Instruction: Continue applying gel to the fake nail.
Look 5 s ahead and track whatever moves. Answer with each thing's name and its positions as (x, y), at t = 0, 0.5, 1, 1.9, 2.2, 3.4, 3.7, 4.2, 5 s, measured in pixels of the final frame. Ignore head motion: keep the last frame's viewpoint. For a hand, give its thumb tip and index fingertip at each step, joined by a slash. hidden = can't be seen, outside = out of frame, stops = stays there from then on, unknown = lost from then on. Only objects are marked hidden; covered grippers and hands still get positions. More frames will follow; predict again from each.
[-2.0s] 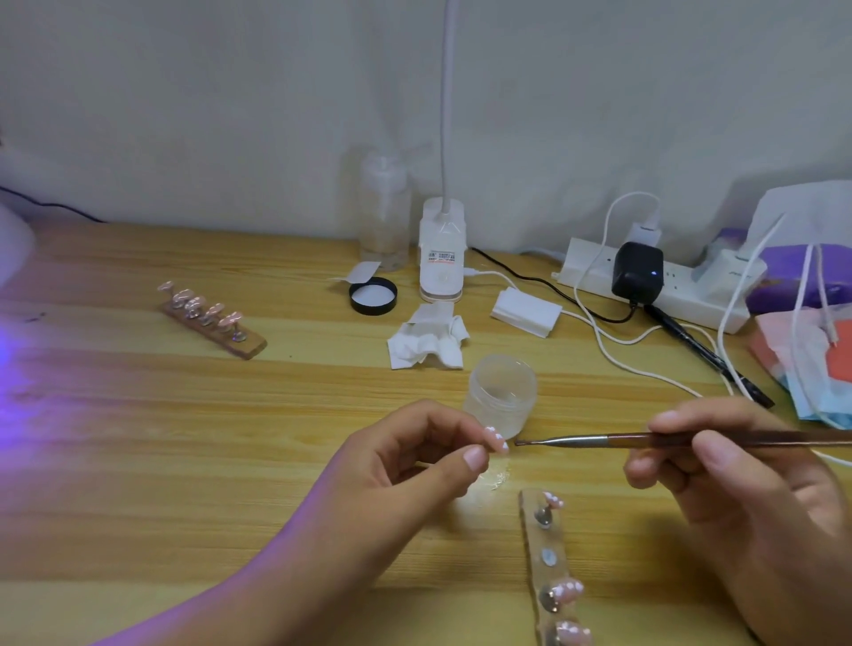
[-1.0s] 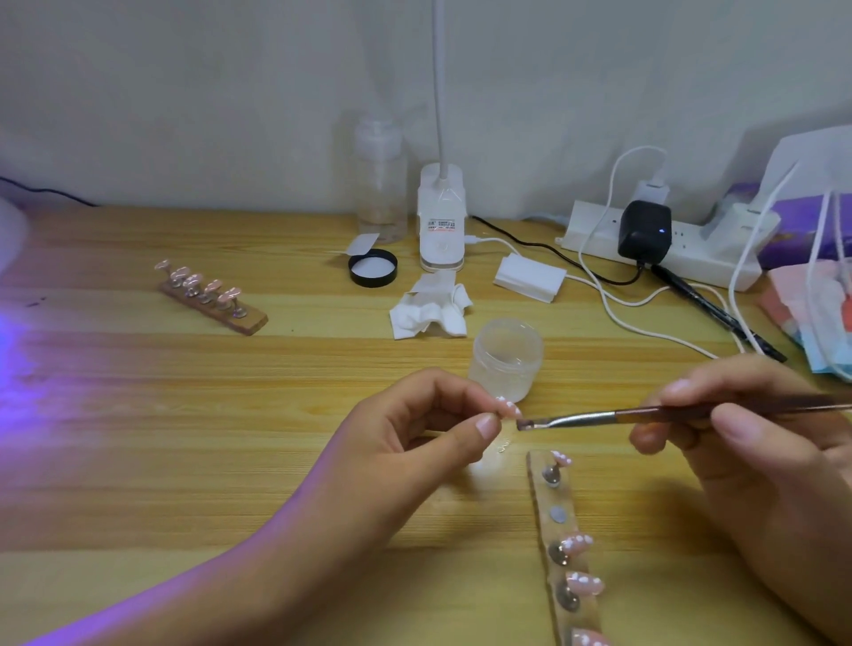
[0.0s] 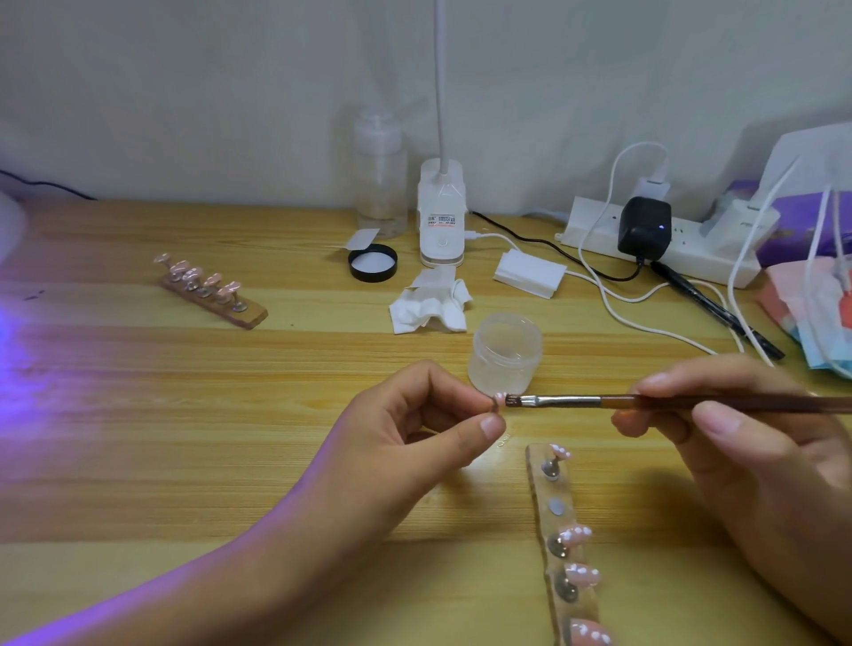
brown-handled nail brush: (682, 402) (691, 372) (674, 387) (691, 366) (702, 362) (684, 392) (695, 380) (686, 394) (691, 384)
pink dotted fake nail on metal stand: (499, 401) (497, 396) (518, 444) (528, 437) (520, 423) (526, 443) (533, 454) (532, 455) (528, 437)
left hand: (512, 433)/(497, 423) (504, 432)/(505, 417) (516, 454)/(523, 456) (528, 455)/(533, 450) (515, 445)/(521, 434) (523, 458)/(518, 450) (523, 467)/(520, 453) (516, 466)/(521, 459) (520, 454)/(521, 444)
right hand: (688, 400)/(652, 378) (712, 361)/(668, 362) (732, 359)/(643, 380) (737, 350)/(658, 357) (708, 351)/(682, 359) (688, 375)/(658, 392) (692, 362)/(670, 383) (715, 384)/(655, 389) (685, 372)/(663, 386)

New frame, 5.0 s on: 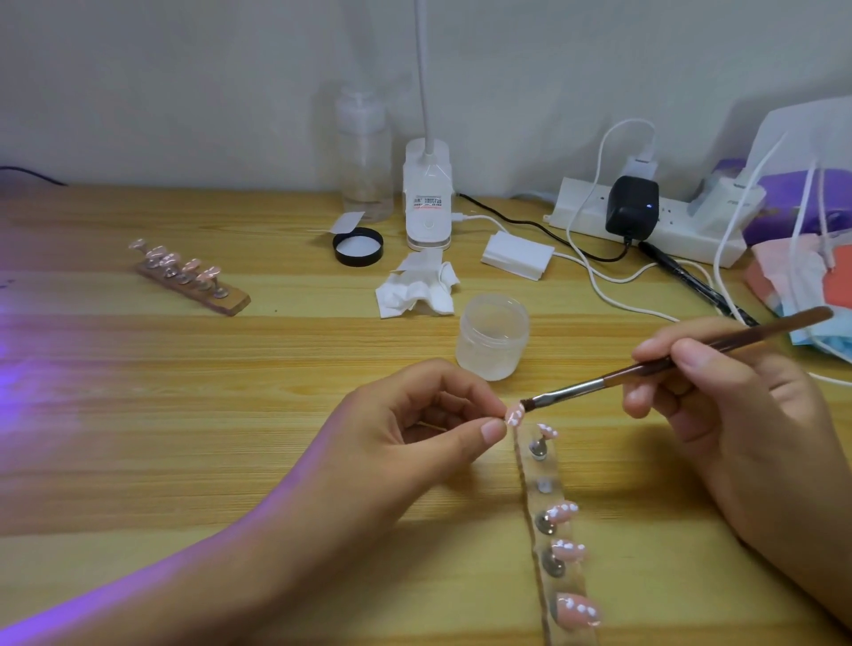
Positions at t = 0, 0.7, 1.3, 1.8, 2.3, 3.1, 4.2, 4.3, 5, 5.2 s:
brown-handled nail brush: (676, 360) (674, 333) (673, 336) (678, 332) (730, 314) (741, 318) (660, 365) (654, 365) (729, 319) (700, 322)
translucent gel jar: (491, 336) (491, 336) (491, 336) (491, 336) (491, 336) (491, 336) (522, 353) (521, 353) (496, 342) (496, 342)
pink dotted fake nail on metal stand: (514, 416) (500, 401) (566, 460) (557, 469) stops
pink dotted fake nail on metal stand: (558, 514) (558, 514) (558, 514) (561, 515) (560, 489) (482, 327) (515, 393) (519, 400) (489, 362) (504, 377)
left hand: (507, 433)/(507, 424) (510, 430)/(510, 413) (570, 482)/(581, 470) (556, 514)/(556, 499) (585, 536)/(570, 495) (492, 365)/(486, 348) (510, 419)/(513, 409) (508, 424)/(514, 410) (492, 402)/(492, 395) (503, 414)/(500, 406)
right hand: (670, 348)/(648, 362) (679, 324)/(641, 329) (683, 321)/(646, 329) (692, 322)/(651, 328) (714, 295)/(688, 298) (713, 331)/(718, 308) (617, 364)/(589, 342) (610, 367)/(584, 349) (727, 315)/(707, 318) (715, 319)/(677, 314)

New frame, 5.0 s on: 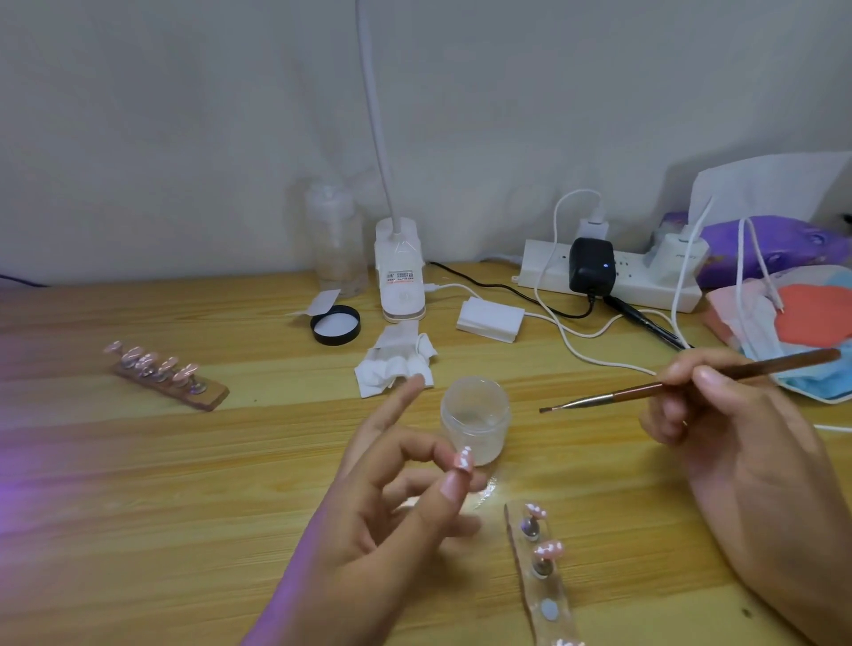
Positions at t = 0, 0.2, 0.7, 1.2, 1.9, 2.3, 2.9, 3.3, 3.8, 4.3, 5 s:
brown-handled nail brush: (690, 382) (663, 388) (636, 427) (633, 434) (636, 437) (630, 426) (634, 447) (647, 437) (642, 433) (637, 451) (641, 423)
pink dotted fake nail on metal stand: (463, 459) (480, 472) (485, 484) (484, 484) (482, 485) (480, 496) (492, 510) (493, 501) (495, 508) (490, 516) (496, 511)
left hand: (469, 502)/(470, 490) (482, 513)/(480, 499) (484, 521)/(491, 499) (494, 523)/(493, 508) (497, 528)/(487, 526) (498, 530)/(487, 515) (500, 539)/(498, 524) (497, 529)/(502, 517) (495, 528)/(498, 518) (487, 537)/(494, 528) (494, 532)/(497, 523)
right hand: (688, 378)/(669, 383) (677, 381)/(640, 382) (655, 422)/(622, 425) (637, 428)/(607, 440) (648, 437)/(609, 439) (650, 416)/(614, 423) (652, 434)/(622, 453) (666, 431)/(630, 443) (653, 426)/(618, 433) (654, 441)/(611, 447) (656, 415)/(618, 432)

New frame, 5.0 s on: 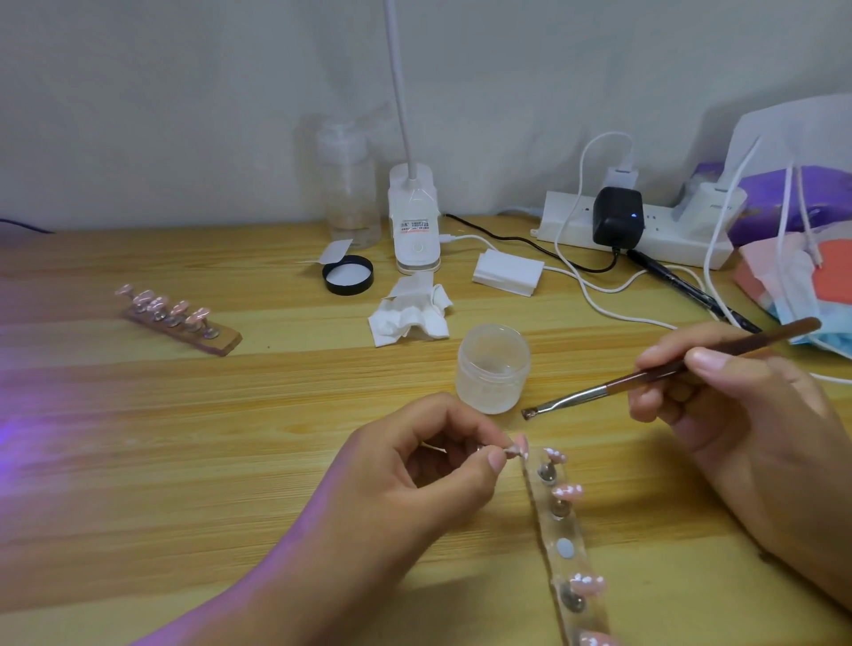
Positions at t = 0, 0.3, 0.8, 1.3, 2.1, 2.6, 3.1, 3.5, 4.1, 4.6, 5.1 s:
brown-handled nail brush: (671, 369) (680, 376) (667, 375) (667, 384) (671, 386) (665, 392) (675, 390) (681, 380) (674, 354) (668, 348) (667, 350)
pink dotted fake nail on metal stand: (519, 449) (523, 436) (513, 431) (513, 441) (516, 450) (514, 451) (514, 434) (509, 427) (510, 432) (547, 490) (588, 535)
left hand: (517, 469)/(518, 463) (524, 469)/(528, 451) (514, 464)/(514, 453) (515, 469)/(512, 464) (515, 475)/(515, 465) (517, 473)/(510, 466) (512, 464)/(513, 448) (503, 454)/(513, 440) (532, 456)/(519, 445) (558, 520)/(555, 502) (601, 566)/(583, 548)
right hand: (686, 363)/(648, 376) (697, 371)/(659, 385) (678, 372)/(637, 380) (672, 376)/(638, 385) (677, 371)/(649, 389) (682, 381)/(638, 392) (701, 388)/(650, 387) (708, 383)/(662, 381) (686, 351)/(655, 357) (678, 337)/(661, 344) (680, 342)/(662, 346)

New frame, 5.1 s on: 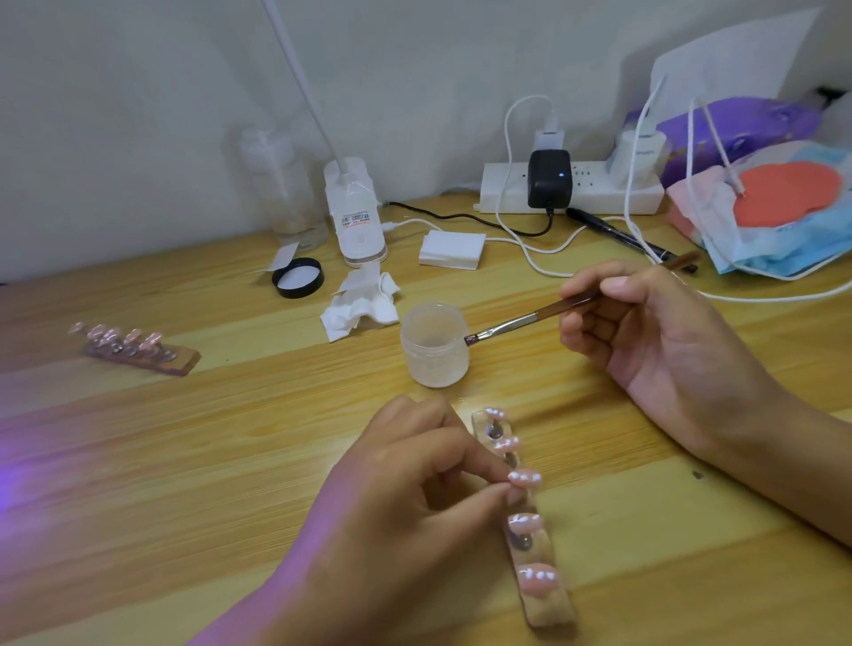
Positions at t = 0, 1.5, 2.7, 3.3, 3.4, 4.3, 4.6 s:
brown-handled nail brush: (582, 298) (596, 297) (576, 316) (625, 279) (626, 276) (578, 324) (583, 326)
pink dotted fake nail on metal stand: (524, 527) (362, 335) (428, 386) (363, 347) (381, 355) (439, 395) (440, 392)
left hand: (535, 504)/(520, 492) (377, 358)/(378, 347) (427, 409)/(433, 400) (381, 372)/(389, 365) (389, 386)/(401, 378) (434, 413)/(444, 409) (432, 413)/(445, 406)
right hand: (597, 289)/(572, 296) (607, 300)/(554, 293) (549, 325)/(519, 330) (633, 276)/(602, 288) (634, 273)/(601, 283) (597, 321)/(562, 327) (589, 325)/(561, 337)

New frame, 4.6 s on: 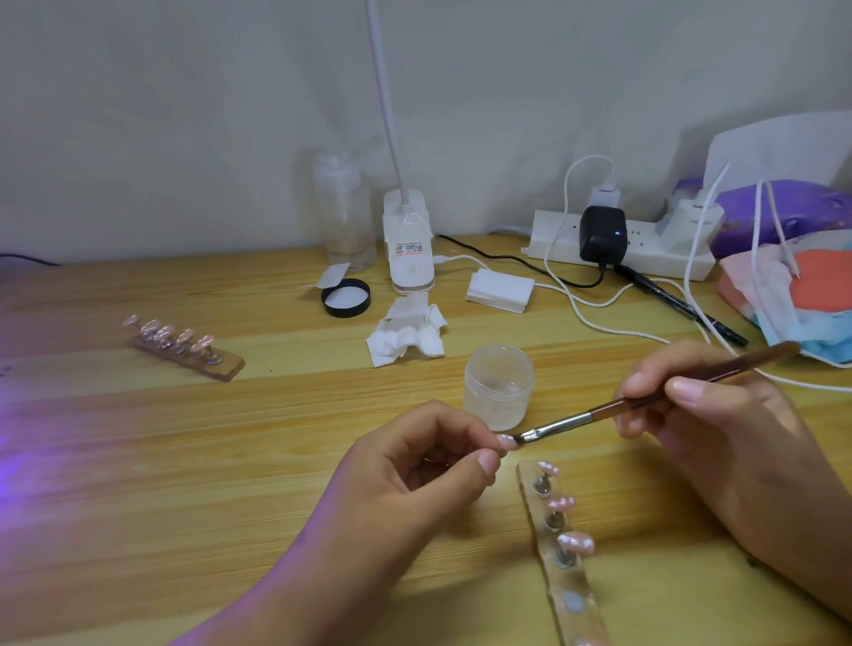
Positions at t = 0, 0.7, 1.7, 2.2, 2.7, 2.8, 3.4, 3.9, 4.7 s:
brown-handled nail brush: (656, 394) (655, 396) (647, 412) (650, 397) (653, 396) (647, 401) (659, 398) (661, 387) (661, 400)
pink dotted fake nail on metal stand: (507, 442) (499, 438) (509, 445) (514, 462) (517, 465) (514, 466) (517, 446) (508, 443) (515, 449)
left hand: (501, 465)/(509, 457) (512, 476)/(505, 462) (507, 466)/(517, 460) (509, 475)/(524, 480) (519, 482)/(523, 482) (516, 479)/(522, 481) (518, 472)/(524, 457) (513, 479)/(513, 471) (508, 474)/(521, 453)
right hand: (660, 394)/(634, 403) (671, 394)/(628, 395) (648, 388)/(635, 412) (662, 384)/(637, 403) (661, 382)/(641, 404) (656, 387)/(629, 409) (665, 391)/(641, 405) (671, 382)/(647, 396) (678, 393)/(641, 398)

